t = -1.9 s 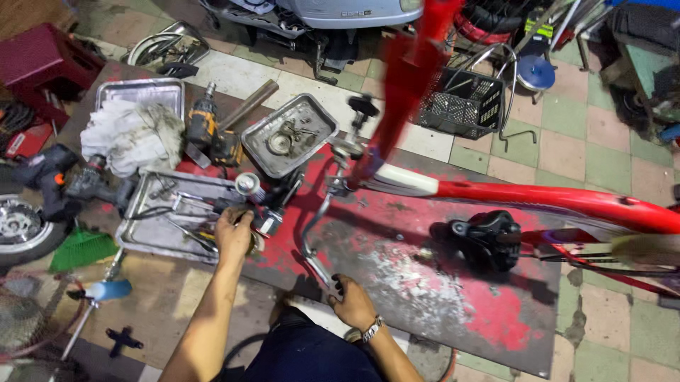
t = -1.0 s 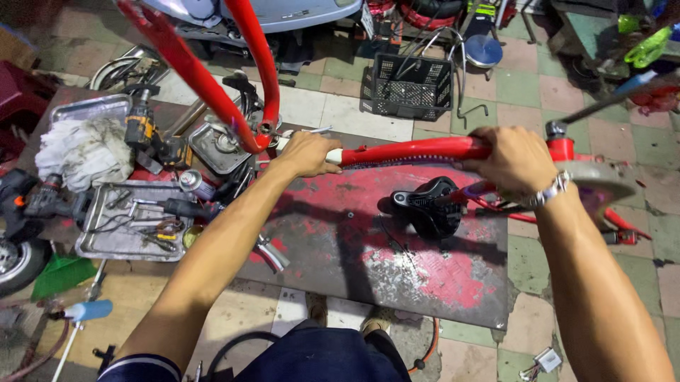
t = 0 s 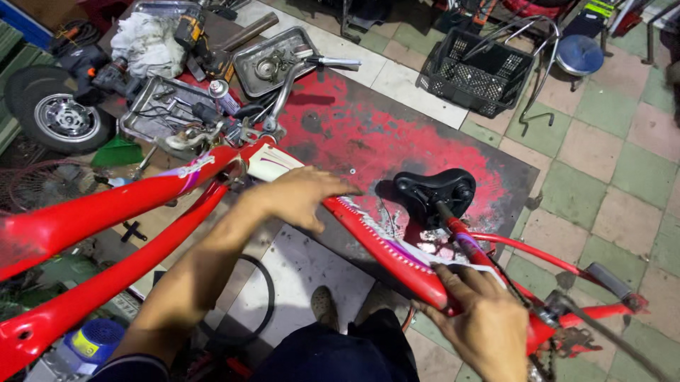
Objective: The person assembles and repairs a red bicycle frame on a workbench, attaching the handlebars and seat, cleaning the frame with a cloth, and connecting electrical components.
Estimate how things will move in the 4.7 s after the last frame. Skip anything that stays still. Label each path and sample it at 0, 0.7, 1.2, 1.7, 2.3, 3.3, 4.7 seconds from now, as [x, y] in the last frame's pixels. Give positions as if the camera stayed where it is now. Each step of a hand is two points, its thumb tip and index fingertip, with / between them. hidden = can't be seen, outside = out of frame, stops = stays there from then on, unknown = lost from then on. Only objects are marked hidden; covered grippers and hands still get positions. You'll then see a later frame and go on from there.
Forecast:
red bicycle frame with black saddle and handlebars: [404, 265] [378, 343] [379, 358] [357, 238] [346, 199] [353, 194] [352, 176]
left hand: [319, 227]/[354, 191] [323, 271]/[338, 247] [329, 290]/[333, 289] [310, 190]/[309, 196] [316, 151]/[311, 154] [290, 180]/[281, 175] [143, 34]/[162, 31]
right hand: [415, 306]/[437, 262] [434, 251]/[451, 260] [451, 265]/[460, 261] [476, 198]/[497, 199] [469, 184]/[489, 177] [454, 220]/[468, 217] [478, 207]/[497, 205]

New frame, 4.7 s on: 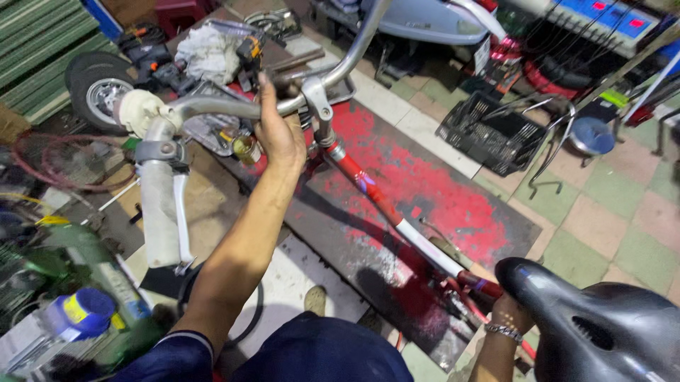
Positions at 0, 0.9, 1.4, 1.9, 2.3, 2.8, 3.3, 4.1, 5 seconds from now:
red bicycle frame with black saddle and handlebars: [404, 228] [381, 210] [382, 217] [382, 207] [389, 204] [384, 200] [379, 204] [383, 207] [364, 254]
left hand: [261, 81]/[275, 80] [245, 54]/[252, 45] [234, 61]/[246, 57] [264, 39]/[271, 42] [299, 35]/[294, 28] [320, 119]/[306, 103] [309, 110]/[287, 96] [324, 60]/[324, 72] [357, 130]/[353, 140]
right hand: [509, 276]/[528, 277] [464, 243]/[471, 246] [475, 285]/[475, 276] [478, 240]/[481, 239] [477, 236]/[478, 233] [474, 231]/[475, 227] [471, 236]/[472, 241] [504, 249]/[495, 245] [479, 231]/[463, 254]

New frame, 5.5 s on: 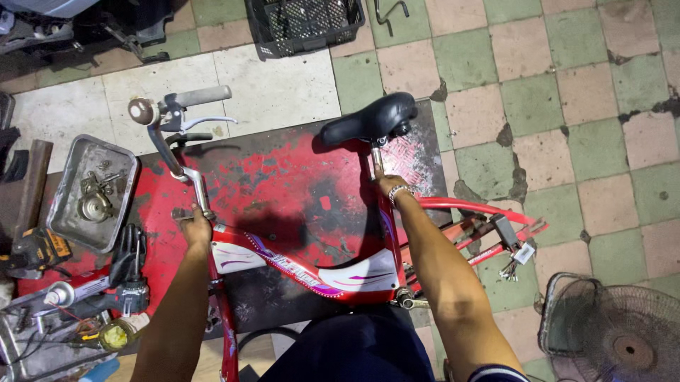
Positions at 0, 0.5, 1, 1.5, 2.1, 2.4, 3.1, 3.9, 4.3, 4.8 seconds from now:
red bicycle frame with black saddle and handlebars: [319, 284] [317, 270] [432, 203] stops
left hand: [195, 200]/[202, 210] [218, 221]/[202, 224] [421, 276]/[442, 275] [678, 307]/[677, 283] [587, 202]/[578, 200] [618, 112]/[602, 115] outside outside outside outside
right hand: [378, 170]/[380, 188] [359, 193]/[386, 170] [442, 287]/[444, 253] outside/[637, 278] [617, 238]/[598, 232] [663, 133]/[649, 130] outside outside outside outside

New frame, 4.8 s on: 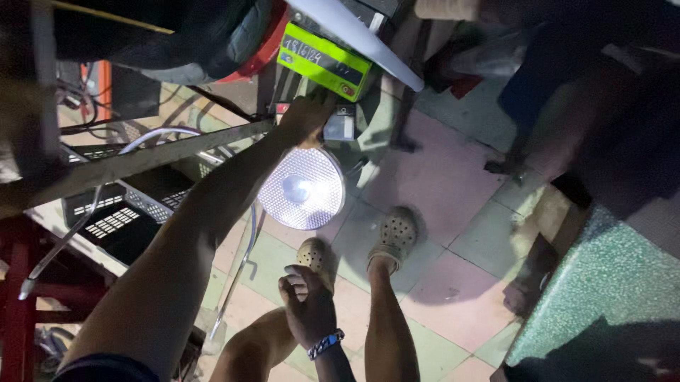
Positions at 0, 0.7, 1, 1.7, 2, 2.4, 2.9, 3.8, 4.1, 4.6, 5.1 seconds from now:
black rectangular battery: [322, 121] [267, 374] outside outside outside outside outside outside outside outside outside
left hand: [318, 148]/[329, 98] outside/[240, 342] outside outside outside outside outside outside outside outside outside
right hand: [281, 285]/[287, 272] [326, 340]/[324, 325] outside outside outside outside outside outside outside outside outside

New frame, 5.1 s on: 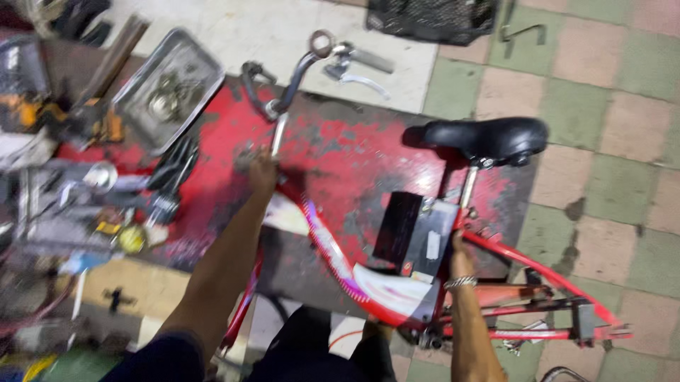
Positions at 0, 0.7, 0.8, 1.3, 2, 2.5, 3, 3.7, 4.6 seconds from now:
red bicycle frame with black saddle and handlebars: [356, 281] [339, 270] [328, 271] [328, 221] [327, 208] [349, 230] [443, 245] [383, 258] [400, 267]
black rectangular battery: [418, 236] [418, 236] [418, 236] [418, 236] [418, 236] [418, 236] [446, 238] [467, 267] [532, 322]
left hand: [266, 148]/[270, 148] [220, 110]/[228, 123] [195, 98]/[204, 111] [7, 94]/[48, 79] [324, 263]/[296, 216] [542, 245]/[510, 205] [565, 294]/[542, 266] [484, 330]/[482, 330] [511, 367]/[502, 351]
right hand: [458, 232]/[443, 239] [466, 252]/[448, 259] [469, 255]/[448, 262] [474, 238]/[473, 244] [444, 235]/[456, 241] [494, 354]/[501, 327] [450, 243]/[435, 232] [477, 273]/[464, 262] [531, 331]/[518, 312]

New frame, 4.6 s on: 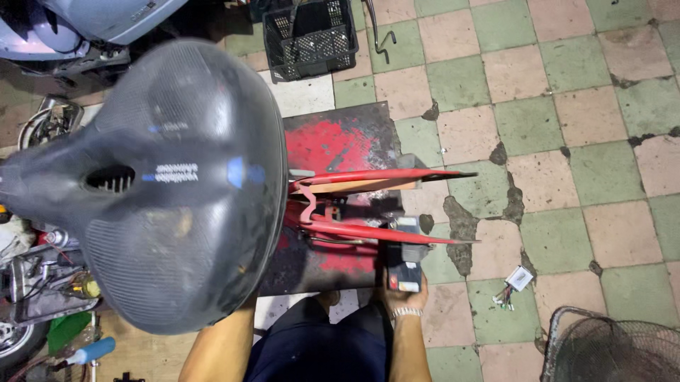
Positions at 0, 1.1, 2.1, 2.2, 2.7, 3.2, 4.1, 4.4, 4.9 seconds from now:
red bicycle frame with black saddle and handlebars: [234, 202] [244, 208] [216, 227] [216, 227] [245, 232] [224, 244] [140, 322] hidden hidden
black rectangular battery: [404, 255] [400, 230] hidden hidden hidden hidden hidden hidden hidden
left hand: [246, 201]/[251, 201] [298, 202]/[294, 195] [198, 253]/[181, 246] [115, 268]/[103, 272] [134, 240]/[120, 237] [133, 256]/[121, 256] outside/[141, 378] outside outside
right hand: [422, 272]/[409, 260] [469, 208]/[488, 196] [322, 284]/[332, 261] [264, 294]/[265, 271] [169, 239]/[173, 220] [174, 248]/[183, 230] outside outside outside

